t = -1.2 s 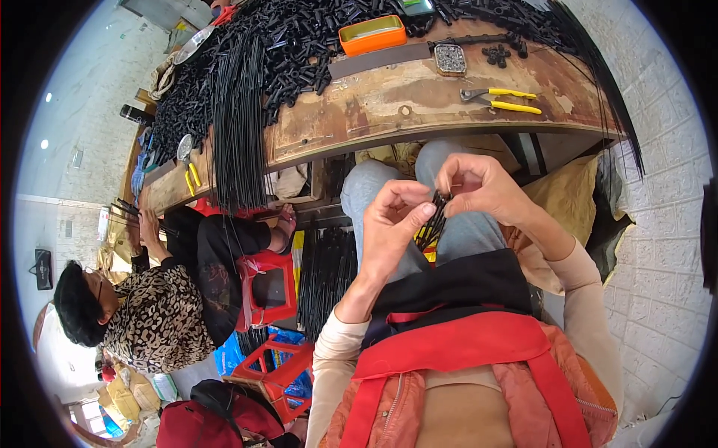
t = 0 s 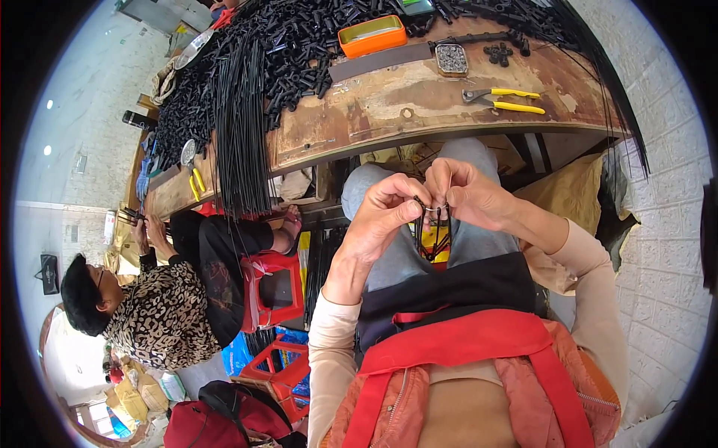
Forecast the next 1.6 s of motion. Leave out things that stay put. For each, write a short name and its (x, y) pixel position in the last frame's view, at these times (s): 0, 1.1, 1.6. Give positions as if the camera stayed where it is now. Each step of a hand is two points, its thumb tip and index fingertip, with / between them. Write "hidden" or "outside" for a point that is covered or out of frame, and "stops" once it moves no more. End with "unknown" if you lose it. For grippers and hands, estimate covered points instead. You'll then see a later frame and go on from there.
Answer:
bundle of black umbrella ribs: (432, 232) (443, 207) (450, 200)
left hand: (417, 210)/(420, 207) (436, 195)/(433, 184) (452, 191)/(432, 183)
right hand: (452, 199)/(450, 197) (487, 113)/(484, 106) (501, 73)/(511, 63)

